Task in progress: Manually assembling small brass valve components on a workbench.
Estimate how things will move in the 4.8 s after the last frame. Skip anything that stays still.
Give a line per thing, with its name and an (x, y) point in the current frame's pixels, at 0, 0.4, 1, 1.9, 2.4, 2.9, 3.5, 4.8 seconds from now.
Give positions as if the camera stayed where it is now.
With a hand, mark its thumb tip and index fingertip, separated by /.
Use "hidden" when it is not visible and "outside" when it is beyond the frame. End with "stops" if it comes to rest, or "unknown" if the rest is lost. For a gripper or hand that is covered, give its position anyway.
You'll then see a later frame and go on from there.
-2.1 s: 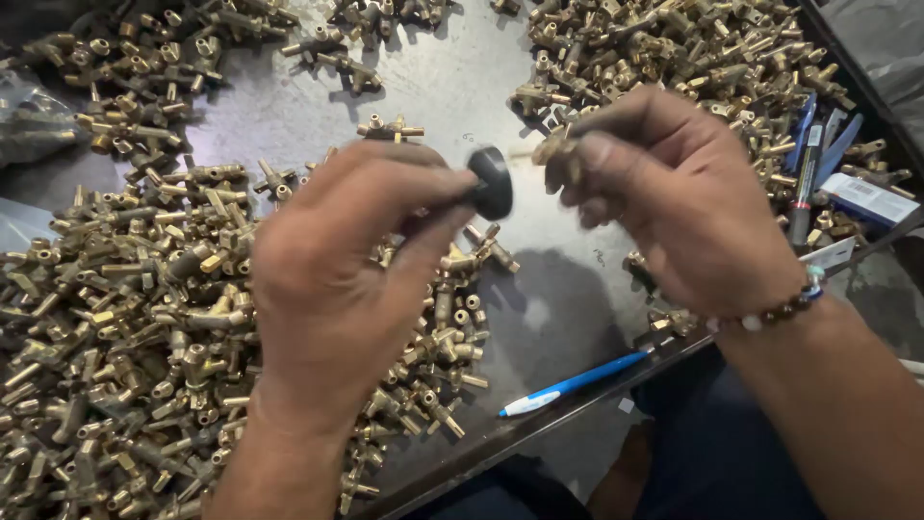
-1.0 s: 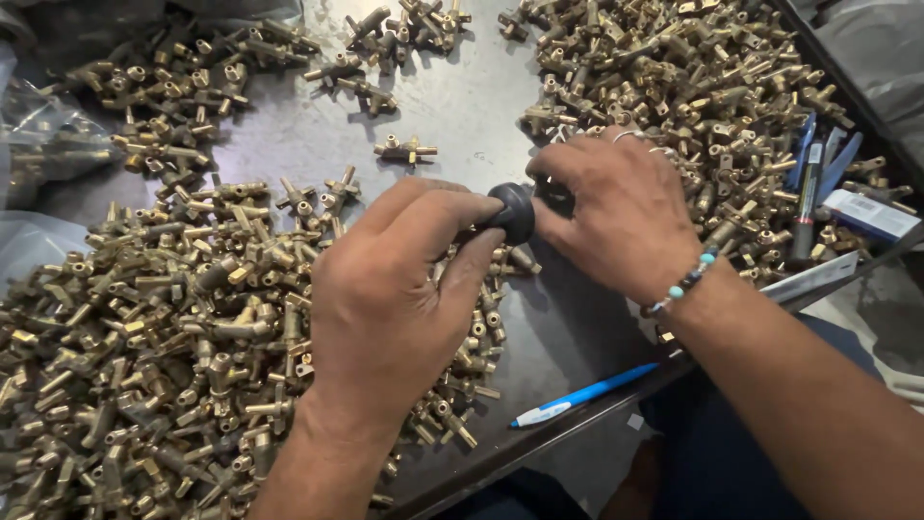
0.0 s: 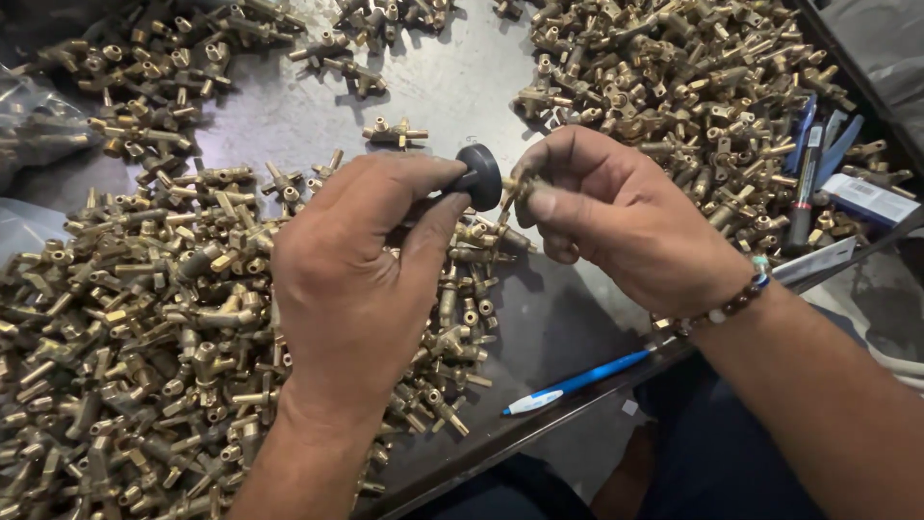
black plastic knob: (476, 178) (493, 179) (488, 200) (514, 207) (498, 200) (523, 206) (479, 182) (496, 174)
small brass valve: (520, 192) (527, 183) (526, 199) (542, 206) (537, 198) (555, 204) hidden hidden
small brass valve: hidden hidden hidden hidden hidden hidden (580, 175) (535, 175)
left hand: (466, 194)/(457, 172) (477, 198)/(473, 173) (465, 207)/(464, 182) (496, 229)/(498, 198) (479, 224)/(473, 185) (506, 228)/(506, 200) (469, 201)/(450, 177) (478, 197)/(465, 164)
right hand: (544, 197)/(524, 175) (561, 166)/(536, 177) (544, 219)/(523, 193) (558, 190)/(542, 208) (551, 213)/(546, 184) (574, 181)/(558, 205) (609, 168)/(614, 138) (564, 169)/(539, 168)

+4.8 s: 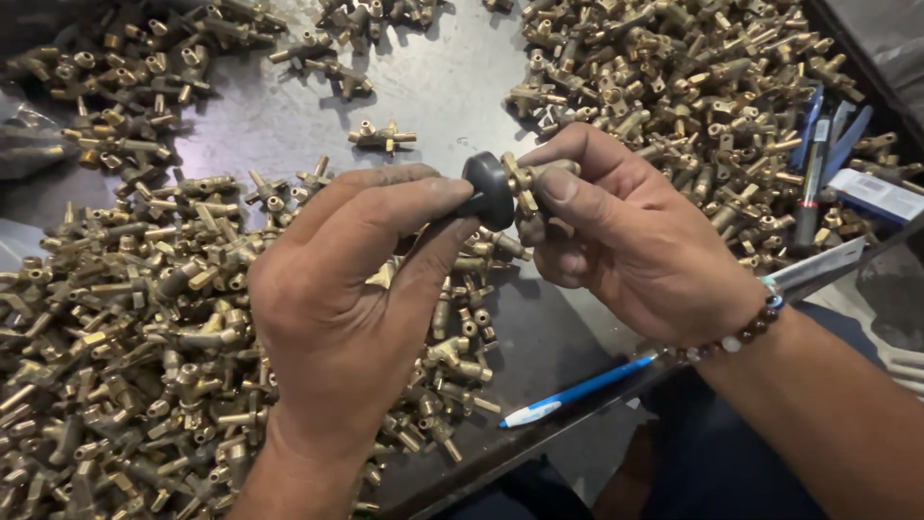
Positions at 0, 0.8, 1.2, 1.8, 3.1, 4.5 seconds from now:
black plastic knob: (488, 191) (481, 201) (480, 218) (482, 231) (453, 218) (377, 157)
small brass valve: (531, 182) (519, 193) (526, 214) (524, 223) (502, 219) hidden
left hand: (470, 215)/(454, 182) (463, 228)/(448, 196) (462, 250)/(447, 214) (461, 269)/(463, 229) (423, 229)/(415, 199) (362, 182)/(350, 160)
right hand: (562, 177)/(535, 176) (552, 183)/(523, 187) (552, 218)/(528, 211) (549, 230)/(520, 212) (510, 238)/(497, 204) (554, 167)/(553, 109)

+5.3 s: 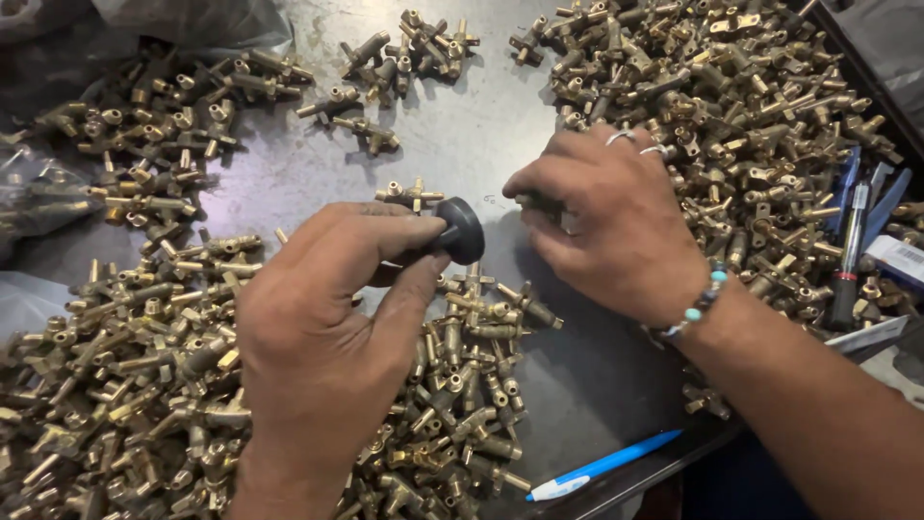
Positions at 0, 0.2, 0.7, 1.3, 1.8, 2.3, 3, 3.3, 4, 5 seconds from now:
black plastic knob: (458, 231) (466, 231) (490, 232) (474, 232) (378, 189) (470, 234) (468, 229) (469, 230) (492, 259) (470, 244)
small brass valve: (540, 202) (528, 198) (528, 221) (518, 223) hidden hidden hidden hidden hidden hidden
small brass valve: hidden hidden hidden hidden hidden (588, 188) (513, 223) (518, 228) (525, 264) hidden
left hand: (439, 258)/(429, 223) (448, 257)/(435, 222) (470, 258)/(459, 224) (449, 261)/(443, 221) (358, 209)/(337, 191) (454, 259)/(442, 228) (447, 252)/(438, 221) (447, 252)/(436, 217) (466, 276)/(465, 239) (448, 265)/(445, 233)
right hand: (530, 223)/(524, 197) (526, 206)/(537, 172) (550, 186)/(539, 216) (527, 241)/(510, 230) (582, 174)/(582, 142) (584, 207)/(593, 180) (536, 242)/(503, 200) (541, 245)/(533, 203) (536, 262)/(517, 246) (570, 218)/(567, 179)

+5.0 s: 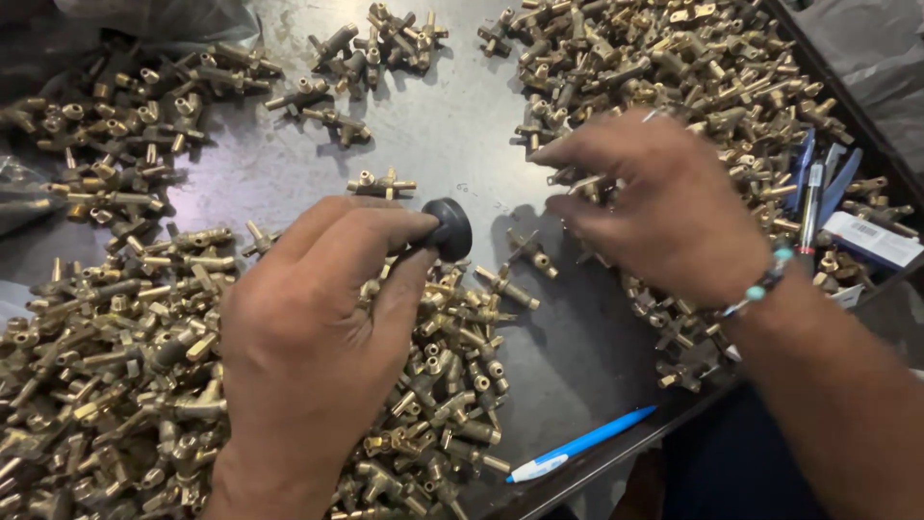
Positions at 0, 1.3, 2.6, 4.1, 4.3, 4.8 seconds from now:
black plastic knob: (446, 230) (456, 216) (364, 177) (463, 217) (465, 219) (455, 234)
small brass valve: hidden hidden hidden (524, 202) (520, 209) (500, 228)
left hand: (425, 252)/(420, 218) (434, 233)/(422, 202) (341, 197)/(311, 179) (440, 240)/(430, 205) (441, 243)/(431, 208) (437, 259)/(432, 216)
right hand: (546, 205)/(541, 166) (511, 239)/(484, 229) (538, 271)/(504, 214) (553, 216)/(543, 191) (548, 231)/(547, 200) (519, 255)/(521, 219)

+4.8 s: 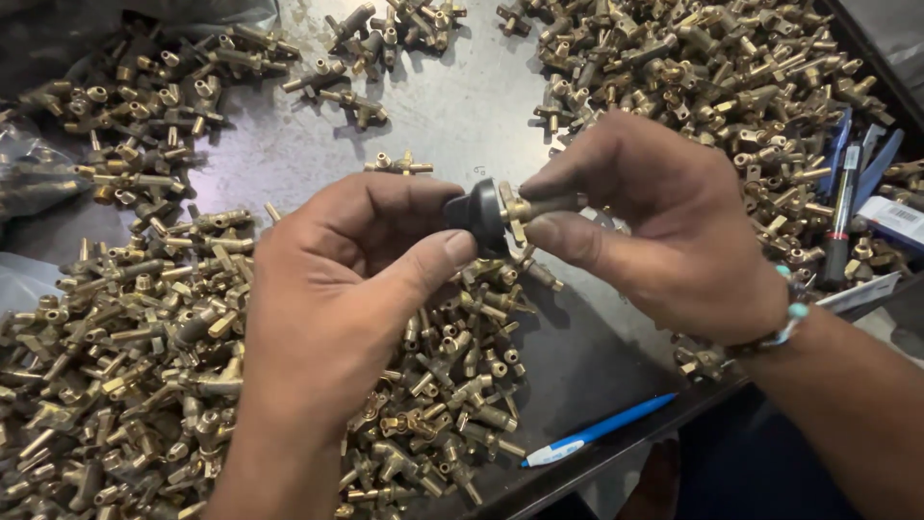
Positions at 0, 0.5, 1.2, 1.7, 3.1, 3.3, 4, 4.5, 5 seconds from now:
black plastic knob: (481, 217) (411, 157) (484, 200) (471, 191) (501, 203) (474, 216) (431, 160) (467, 194) (496, 205)
small brass valve: hidden hidden (559, 159) (524, 186) (533, 202) (517, 207) (526, 215) hidden hidden
small brass valve: hidden hidden hidden hidden hidden hidden hidden (608, 179) (566, 166)
left hand: (462, 242)/(457, 199) (397, 185)/(365, 154) (464, 229)/(452, 192) (451, 217)/(434, 183) (483, 224)/(469, 197) (444, 221)/(439, 196) (422, 183)/(396, 170) (449, 222)/(434, 190) (471, 238)/(464, 197)
right hand: (546, 239)/(549, 202) (584, 169)/(564, 137) (572, 162)/(581, 147) (542, 188)/(519, 166) (560, 175)/(533, 192) (535, 211)/(515, 198) (569, 182)/(528, 200) (610, 198)/(600, 164) (588, 133)/(588, 146)

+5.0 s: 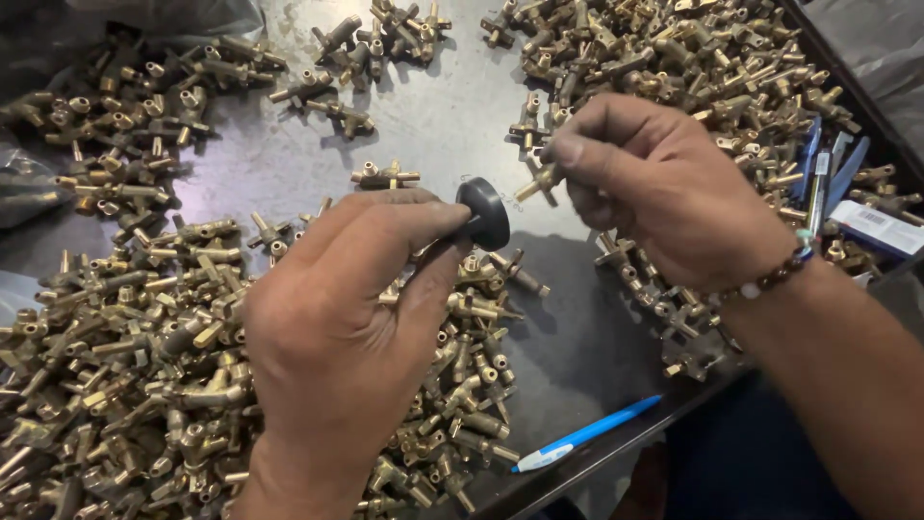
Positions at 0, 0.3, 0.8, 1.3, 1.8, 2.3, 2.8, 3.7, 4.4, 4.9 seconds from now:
black plastic knob: (482, 214) (487, 214) (471, 218) (448, 192) (461, 207) (472, 215) (483, 222) (468, 229) hidden hidden
small brass valve: (549, 176) (521, 204) (507, 205) (525, 191) hidden hidden hidden hidden hidden hidden
small brass valve: hidden hidden hidden hidden hidden (581, 199) (519, 210) (505, 225) hidden hidden
left hand: (459, 246)/(452, 207) (465, 243)/(461, 210) (447, 245)/(443, 214) (430, 217)/(417, 191) (439, 232)/(426, 206) (447, 244)/(441, 210) (461, 247)/(456, 215) (444, 251)/(438, 215) (425, 265)/(438, 247) (406, 263)/(406, 238)
right hand: (569, 145)/(569, 158) (550, 164)/(547, 190) (529, 209)/(512, 194) (544, 167)/(533, 208) (628, 220)/(614, 190) (585, 232)/(584, 180) (539, 229)/(536, 207) (523, 237)/(515, 215) (597, 130)/(587, 101) (531, 232)/(527, 208)

